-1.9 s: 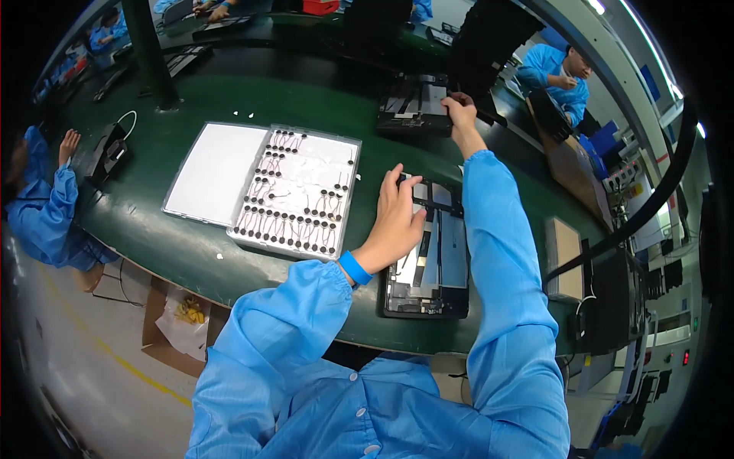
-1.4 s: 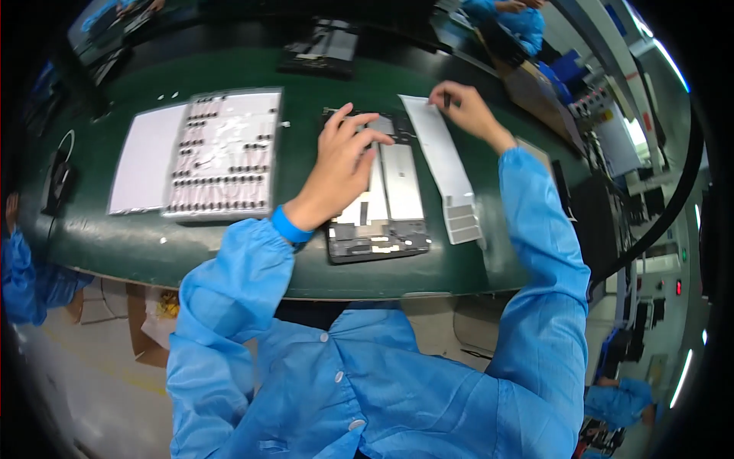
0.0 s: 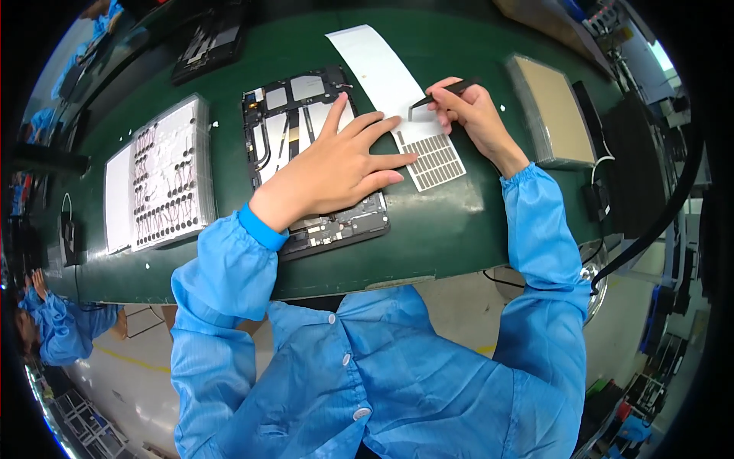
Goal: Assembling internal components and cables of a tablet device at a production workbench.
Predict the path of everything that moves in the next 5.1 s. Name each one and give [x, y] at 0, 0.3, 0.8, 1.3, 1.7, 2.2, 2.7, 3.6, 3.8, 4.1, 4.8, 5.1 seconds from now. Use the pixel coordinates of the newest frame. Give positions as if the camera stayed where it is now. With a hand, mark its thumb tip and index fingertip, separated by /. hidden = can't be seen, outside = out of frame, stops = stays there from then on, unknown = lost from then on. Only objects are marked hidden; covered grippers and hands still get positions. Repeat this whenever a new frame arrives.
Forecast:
open tablet chassis: [312, 161] [317, 168] [330, 186] [329, 194] stops
black tweezers: [442, 94] [441, 88] [331, 66] [308, 80] [329, 51] [431, 104] [427, 101] [353, 70] [356, 71] [370, 54] [154, 159] [159, 147]
left hand: [391, 168]/[405, 146] [279, 94]/[279, 75] [262, 145]/[261, 108] [251, 147]/[258, 130] [269, 151]/[279, 133] [380, 176]/[394, 150] [393, 182]/[408, 157] [310, 129]/[313, 107] [320, 132]/[322, 113] [330, 132]/[330, 116] [174, 198]/[182, 209] [151, 187]/[149, 183]
right hand: [436, 90]/[427, 94] [450, 78]/[433, 83] [308, 77]/[314, 85] [291, 84]/[300, 92] [301, 62]/[305, 69] [426, 101]/[421, 106] [423, 97]/[417, 104] [344, 66]/[344, 80] [346, 68]/[346, 80] [360, 50]/[352, 48] [180, 166]/[161, 175] [177, 164]/[153, 164]

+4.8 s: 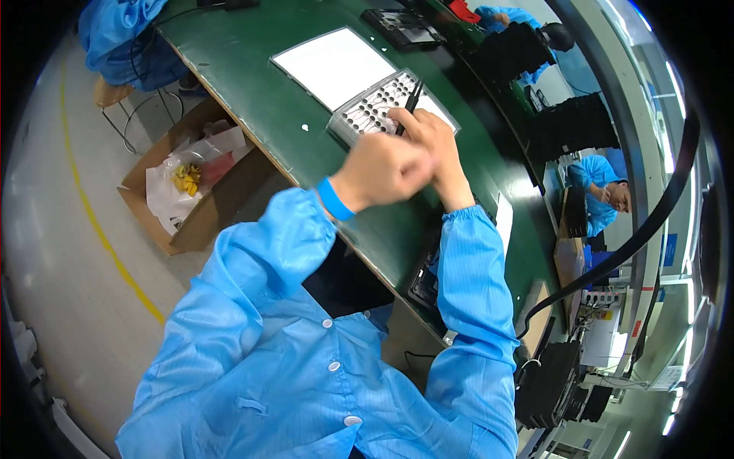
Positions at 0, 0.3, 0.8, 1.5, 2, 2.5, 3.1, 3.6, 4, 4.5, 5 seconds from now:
open tablet chassis: [431, 270] [431, 270] [431, 270] [431, 270] [431, 270] [431, 270] [431, 270] [431, 270] [431, 270] [431, 270] [444, 253]
black tweezers: [409, 106] [423, 110] [428, 110] [431, 112] [430, 114] [437, 113] [524, 214] [506, 240] [498, 234] [490, 229] [501, 246]
small round wired component: hidden hidden [386, 110] [400, 116] [400, 119] [393, 119] [498, 203] [490, 233] [478, 229] [474, 226] hidden
left hand: [430, 161]/[415, 166] [387, 110]/[386, 104] [378, 109]/[377, 102] [392, 114]/[390, 107] [395, 121]/[394, 112] [387, 119]/[386, 112] [496, 202]/[492, 192] [489, 231]/[490, 226] [476, 233]/[473, 227] [476, 230]/[474, 223] [474, 206]/[481, 197]
right hand: [407, 131]/[399, 117] [407, 128]/[408, 108] [414, 122]/[416, 106] [411, 110]/[422, 102] [411, 113]/[420, 104] [421, 109]/[428, 103] [513, 207]/[516, 196] [495, 236]/[498, 231] [481, 232]/[493, 225] [476, 227]/[483, 222] [485, 244]/[493, 246]

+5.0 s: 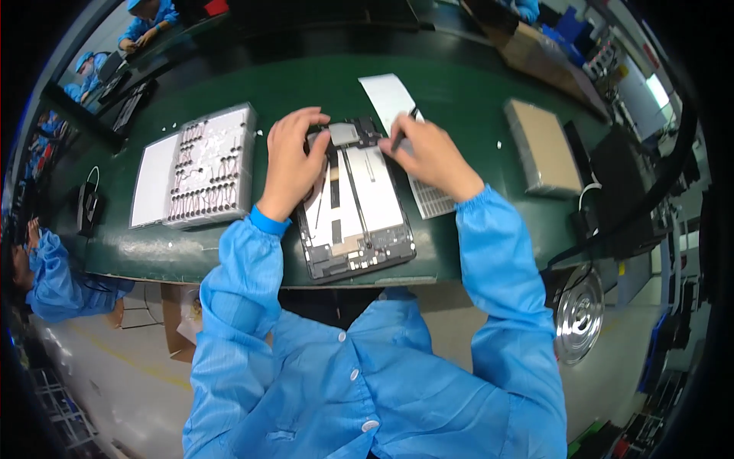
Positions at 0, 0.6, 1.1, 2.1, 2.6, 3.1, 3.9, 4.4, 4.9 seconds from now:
open tablet chassis: [350, 201] [360, 93] [300, 53] [207, 64] stops
stack of tablet chassis: hidden hidden hidden outside outside outside [303, 79] [335, 164] [342, 160]
black tweezers: [404, 130] hidden hidden [420, 120] [409, 70] hidden hidden [435, 223] [462, 171]
left hand: [330, 134]/[327, 121] [312, 121]/[300, 108] [354, 140]/[350, 126] [384, 191]/[390, 201] [225, 50]/[233, 57] outside [283, 116]/[305, 124] [289, 213]/[283, 203] [278, 244]/[266, 213]
right hand: [384, 147]/[397, 138] [412, 78]/[424, 68] [340, 37]/[351, 28] [407, 127]/[405, 110] [385, 66]/[388, 58] outside [383, 110]/[391, 106] [413, 225]/[423, 197] [452, 162]/[454, 150]

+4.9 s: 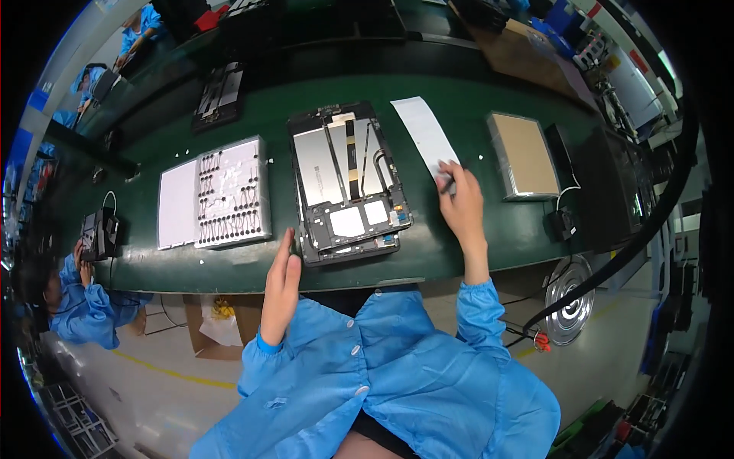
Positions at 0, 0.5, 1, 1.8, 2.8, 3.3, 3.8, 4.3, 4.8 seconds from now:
stack of tablet chassis: [346, 184] [350, 192] [372, 243] [384, 204] [348, 186] [348, 184] [345, 178] stops
black tweezers: [448, 184] hidden hidden [399, 307] [427, 235] [447, 234] [466, 233] [483, 232] [459, 241]
long white sticker sheet: [430, 143] [430, 143] [430, 143] [430, 143] [430, 143] [430, 143] [430, 143] [435, 158] [429, 194]
left hand: [301, 257]/[287, 230] [359, 306]/[320, 264] [336, 307]/[313, 256] [354, 265]/[321, 207] [338, 265]/[304, 207] [339, 260]/[299, 203] [335, 253]/[299, 210] [390, 293]/[400, 279] [419, 276]/[432, 257]
right hand: [439, 177]/[441, 166] [383, 137]/[384, 129] [448, 253]/[450, 254] [390, 293]/[400, 295] [418, 241]/[416, 211] [375, 252]/[401, 195] [377, 247]/[394, 191] [477, 219]/[478, 205] [447, 247]/[453, 220]

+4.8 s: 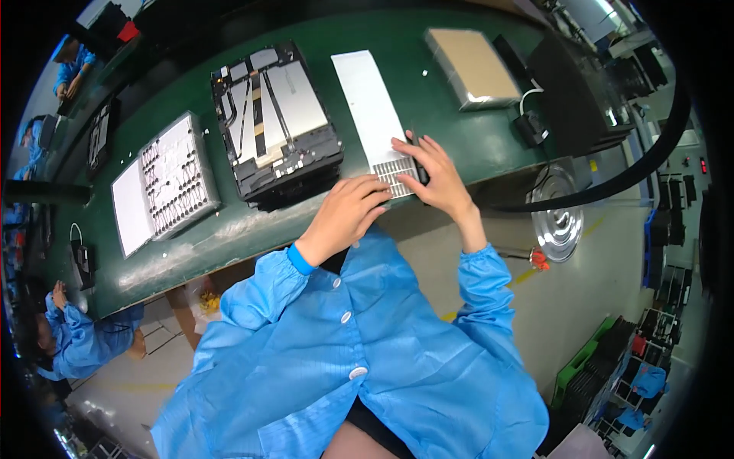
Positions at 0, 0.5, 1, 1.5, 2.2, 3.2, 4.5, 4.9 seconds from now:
black tweezers: [417, 161] [423, 178] [420, 161] [421, 159] [441, 107] [415, 111] [258, 42] [413, 41]
long white sticker sheet: [374, 120] [367, 137] [362, 141] [358, 141] [358, 115] [348, 102] [349, 112] [349, 112]
left hand: [383, 208]/[391, 184] [386, 202]/[380, 175] [386, 191]/[379, 185] [378, 190]/[376, 186] [384, 212]/[391, 178] [388, 195]/[388, 163] [233, 92]/[236, 79] [274, 112]/[288, 84]
right hand: [406, 170]/[405, 139] [399, 194]/[402, 168] [402, 187]/[409, 177] [405, 182]/[410, 174] [441, 101]/[423, 97] [409, 104]/[404, 109] [247, 37]/[254, 48] [392, 38]/[384, 47]

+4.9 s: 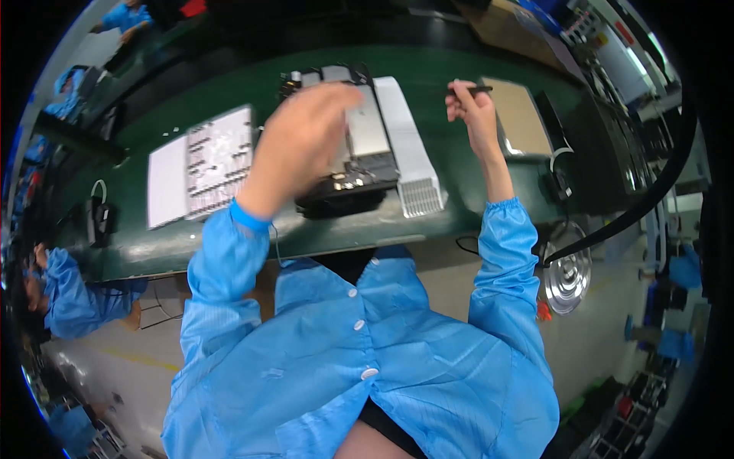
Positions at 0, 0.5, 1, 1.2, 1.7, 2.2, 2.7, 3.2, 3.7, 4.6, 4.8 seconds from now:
black tweezers: [470, 91] [452, 169] [434, 69] [378, 52] [364, 57] [392, 35] [284, 51] [228, 141] stops
small round wired component: hidden hidden hidden hidden hidden hidden hidden hidden [213, 169] [212, 153] [214, 156]
left hand: [343, 131]/[362, 108] [421, 240]/[435, 210] [421, 247]/[439, 220] [346, 145]/[359, 127] [327, 86]/[332, 78] [331, 92]/[339, 79] [217, 180]/[216, 173] [216, 169]/[215, 164] [209, 175]/[206, 172] [210, 161]/[206, 153] [212, 162]/[209, 158]
right hand: [453, 85]/[443, 90] [447, 166]/[444, 167] [428, 62]/[417, 70] [372, 44]/[367, 56] [357, 49]/[357, 63] [377, 32]/[373, 35] [260, 59]/[253, 61] [231, 144]/[219, 149] [232, 144]/[218, 150] [222, 150]/[219, 145] [220, 153]/[218, 147]

